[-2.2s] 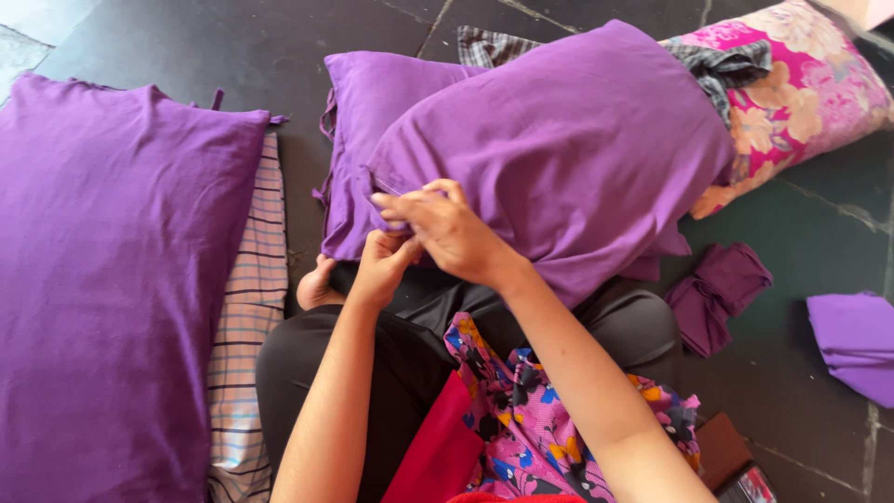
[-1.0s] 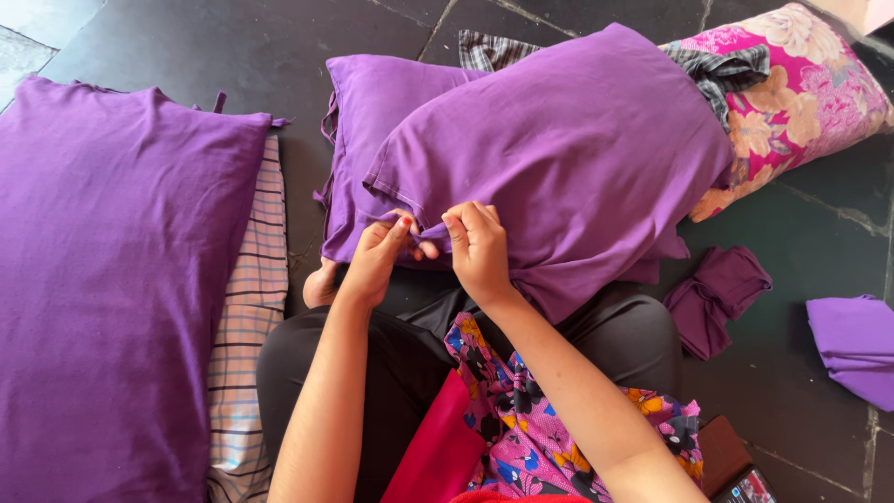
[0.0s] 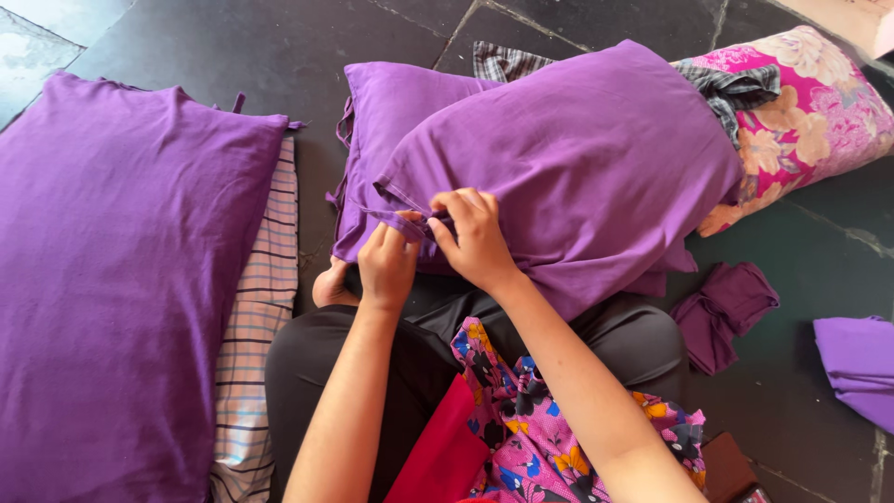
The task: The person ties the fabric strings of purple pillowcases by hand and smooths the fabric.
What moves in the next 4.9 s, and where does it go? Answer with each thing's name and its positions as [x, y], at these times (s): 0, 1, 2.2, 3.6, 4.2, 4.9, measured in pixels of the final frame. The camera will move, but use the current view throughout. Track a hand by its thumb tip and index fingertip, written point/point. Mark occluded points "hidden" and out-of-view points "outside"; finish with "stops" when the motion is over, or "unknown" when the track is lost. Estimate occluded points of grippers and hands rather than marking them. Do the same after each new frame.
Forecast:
left hand: [417, 229]/[413, 216] [414, 232]/[414, 217] [425, 227]/[431, 247] [440, 199]/[453, 198] [417, 201]/[433, 215] [413, 206]/[429, 219]
right hand: [429, 223]/[428, 202] [464, 168]/[435, 165] [482, 106]/[454, 118] [512, 122]/[485, 123] [542, 178]/[538, 142] [630, 236]/[624, 226]

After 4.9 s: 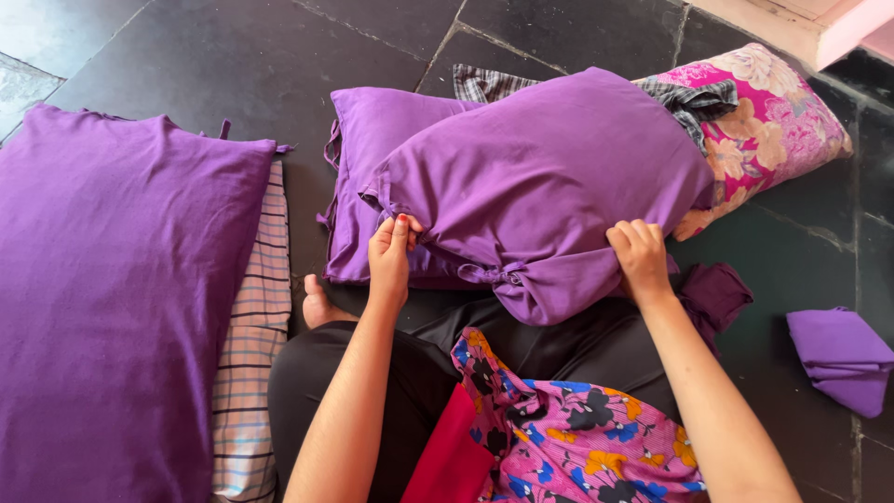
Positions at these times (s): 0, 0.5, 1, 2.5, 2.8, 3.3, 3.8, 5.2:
purple pillow with tie strings: [545, 189] [570, 283] [568, 290] [574, 280] [574, 280] [579, 279] stops
left hand: [402, 217]/[419, 229] [392, 235]/[405, 256] [365, 243]/[381, 260] [368, 281]/[355, 290] [371, 281]/[363, 278] [378, 280]/[371, 276] [379, 286]/[372, 278] [366, 285]/[373, 283]
right hand: [614, 239]/[607, 230] [660, 376]/[641, 351] [376, 239]/[377, 247] [399, 249]/[412, 257] [396, 244]/[402, 226] [395, 252]/[383, 261] [392, 272]/[388, 272] [399, 277]/[389, 270]

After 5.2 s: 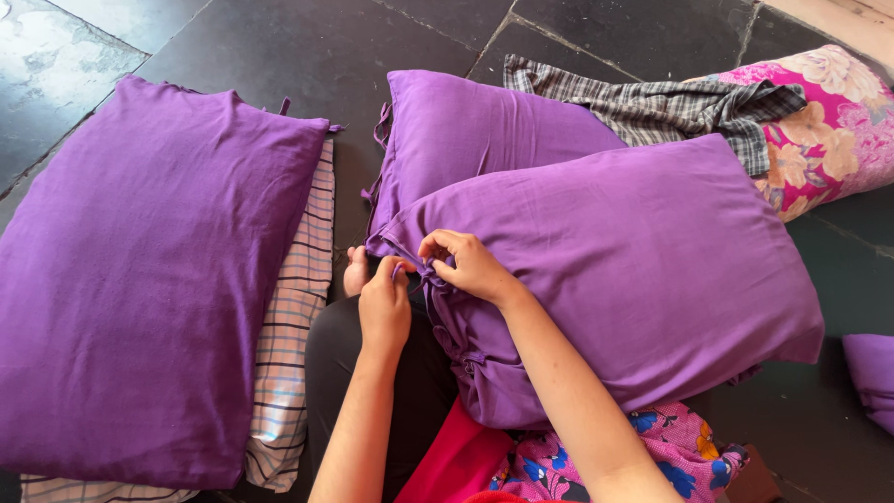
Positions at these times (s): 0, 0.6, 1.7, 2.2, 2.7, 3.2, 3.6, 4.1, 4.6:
left hand: [401, 267]/[408, 266] [428, 275]/[420, 274] [439, 290]/[431, 295] [436, 310]/[439, 303] [421, 285]/[423, 282] [425, 265]/[415, 282] [427, 270]/[416, 280] [439, 277]/[427, 288] [449, 288]/[433, 300]
right hand: [432, 262]/[424, 254] [431, 249]/[421, 246] [437, 250]/[424, 244] [436, 241]/[430, 236] [436, 237]/[428, 234] [446, 241]/[431, 236] [447, 248]/[429, 242] [428, 247]/[421, 247] [431, 249]/[422, 244]

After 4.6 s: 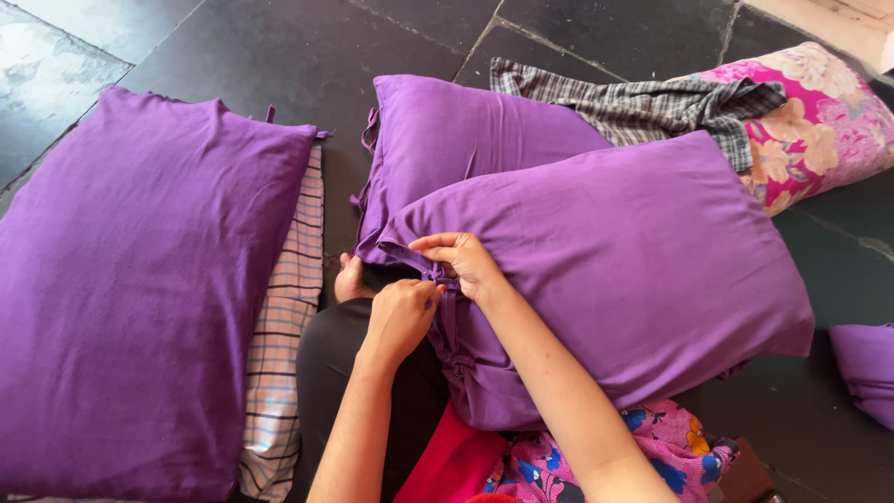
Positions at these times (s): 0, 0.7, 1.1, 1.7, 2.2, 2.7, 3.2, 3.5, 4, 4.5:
purple pillow with tie strings: [603, 274] [599, 278] [591, 278] [589, 279] [594, 275] [579, 280] [556, 281] [551, 280] [466, 348] [474, 355]
left hand: [443, 288]/[428, 302] [403, 269]/[393, 252] [388, 276]/[391, 255] [507, 326]/[509, 299] [510, 374]/[500, 365] [505, 414]/[498, 384] [469, 394]/[481, 371] [407, 347]/[408, 334] [182, 418]/[184, 396] [505, 379]/[498, 327]
right hand: [425, 250]/[416, 246] [472, 240]/[465, 228] [415, 362]/[400, 316] [539, 265]/[540, 233] [521, 327]/[497, 298] [682, 251]/[701, 227] [731, 271]/[739, 278] [739, 294]/[744, 297] [688, 378]/[691, 336] [494, 388]/[491, 334]

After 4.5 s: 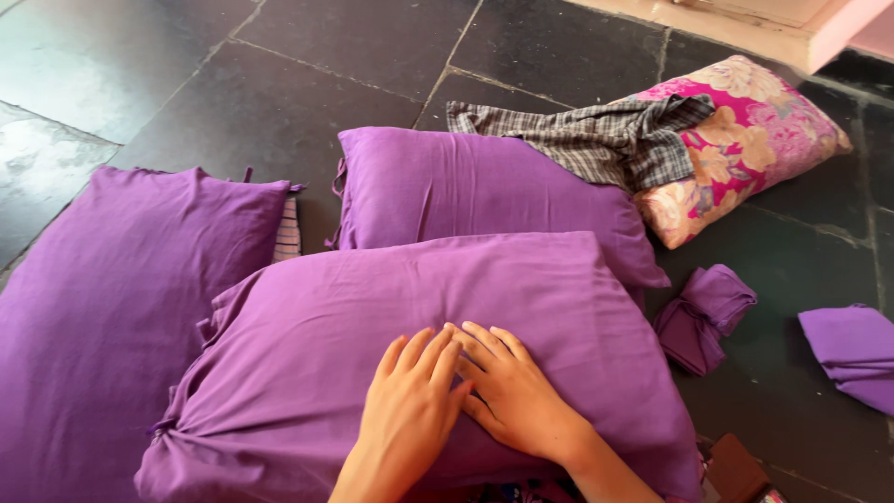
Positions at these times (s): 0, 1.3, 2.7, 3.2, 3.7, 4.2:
left hand: [463, 385]/[450, 336] [333, 357]/[293, 311] [350, 289]/[315, 262] [356, 312]/[314, 279] [409, 351]/[398, 308] [337, 327]/[316, 294]
right hand: [457, 397]/[449, 345] [558, 326]/[577, 284] [536, 283]/[553, 252] [516, 323]/[539, 282] [430, 408]/[431, 350] [538, 348]/[556, 306]

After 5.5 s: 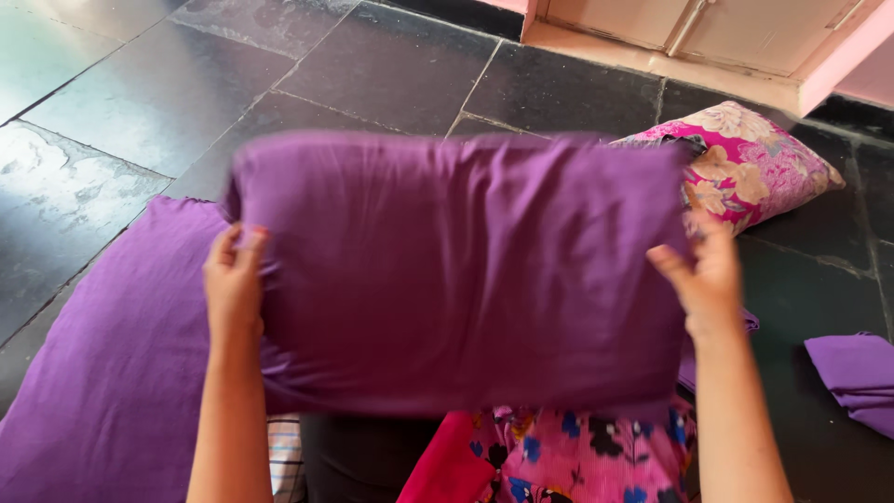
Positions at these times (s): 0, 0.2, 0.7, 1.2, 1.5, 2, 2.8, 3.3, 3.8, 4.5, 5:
purple pillow with tie strings: [461, 272] [488, 208] [465, 383] [475, 380] [468, 383] [465, 383] [463, 383] [470, 390] [486, 390] [206, 339] [171, 362]
left hand: [273, 234]/[269, 231] [175, 242]/[205, 225] [273, 409]/[294, 386] [415, 387]/[408, 343] [410, 355]/[396, 309] [394, 354]/[372, 313] [447, 405]/[430, 345] [350, 382]/[318, 341] [337, 374]/[276, 351] [99, 475]/outside [224, 382]/[162, 373]
right hand: [652, 253]/[692, 210] [787, 251]/[784, 233] [650, 366]/[643, 370] [445, 434]/[447, 377] [394, 481]/[383, 415] [525, 353]/[540, 310] [449, 422]/[451, 373] [604, 352]/[628, 321] [658, 357]/[682, 339] [315, 181]/[321, 157] [253, 367]/[249, 320]

